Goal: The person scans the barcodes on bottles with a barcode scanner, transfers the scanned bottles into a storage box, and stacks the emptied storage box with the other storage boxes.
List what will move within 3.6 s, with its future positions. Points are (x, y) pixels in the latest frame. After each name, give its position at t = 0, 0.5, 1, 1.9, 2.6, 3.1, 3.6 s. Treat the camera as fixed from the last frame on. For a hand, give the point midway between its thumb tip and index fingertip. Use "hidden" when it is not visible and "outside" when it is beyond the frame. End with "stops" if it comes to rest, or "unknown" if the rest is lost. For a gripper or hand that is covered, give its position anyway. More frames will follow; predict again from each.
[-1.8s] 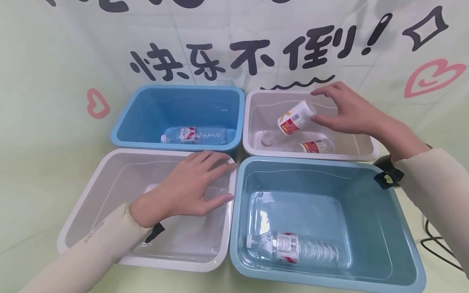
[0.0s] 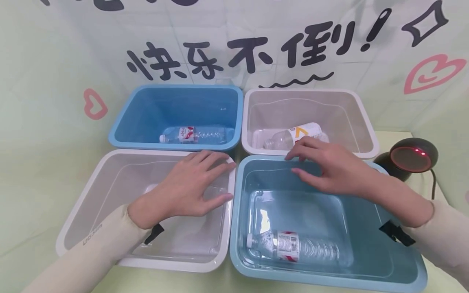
clear water bottle with red and white label: (295, 247) (295, 247) (295, 247) (294, 245) (294, 241) (300, 229) (318, 214)
right hand: (284, 169) (270, 197) (266, 226) (275, 244) (275, 242) (278, 231) (294, 216)

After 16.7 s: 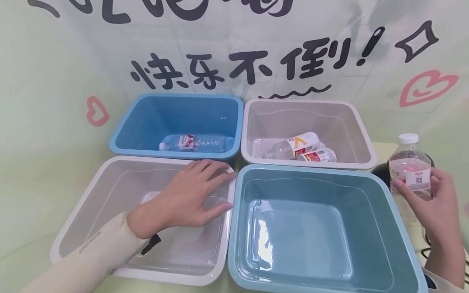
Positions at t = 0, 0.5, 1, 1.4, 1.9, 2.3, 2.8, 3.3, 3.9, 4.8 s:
clear water bottle with red and white label: (410, 182) (413, 172) (404, 145) (370, 125) (321, 99) (280, 90) (240, 87) (206, 92) (182, 98) (191, 126)
right hand: (401, 176) (403, 164) (392, 138) (360, 120) (309, 103) (273, 96) (235, 90) (205, 94) (185, 98) (180, 105)

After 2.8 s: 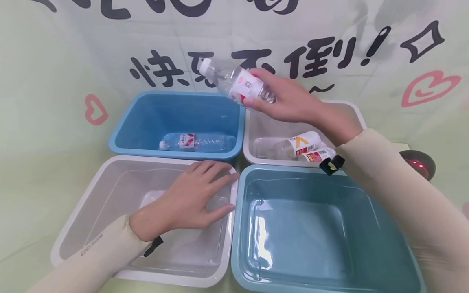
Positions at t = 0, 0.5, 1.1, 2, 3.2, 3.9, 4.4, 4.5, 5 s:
clear water bottle with red and white label: (244, 86) (209, 91) (184, 96) (193, 126) (206, 136) stops
right hand: (239, 89) (207, 93) (187, 96) (182, 104) (259, 122) (319, 144) (361, 173) (371, 178) (383, 203)

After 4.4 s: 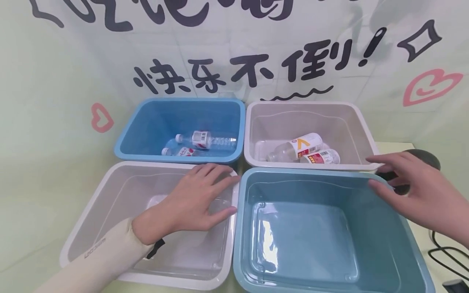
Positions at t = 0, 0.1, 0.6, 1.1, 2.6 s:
teal plastic storage box: (325, 235) (325, 235) (325, 235) (325, 233) (354, 237)
left hand: (232, 194) (232, 194) (232, 195) (232, 194) (264, 197)
right hand: (361, 173) (371, 178) (385, 203) (388, 214) (425, 225)

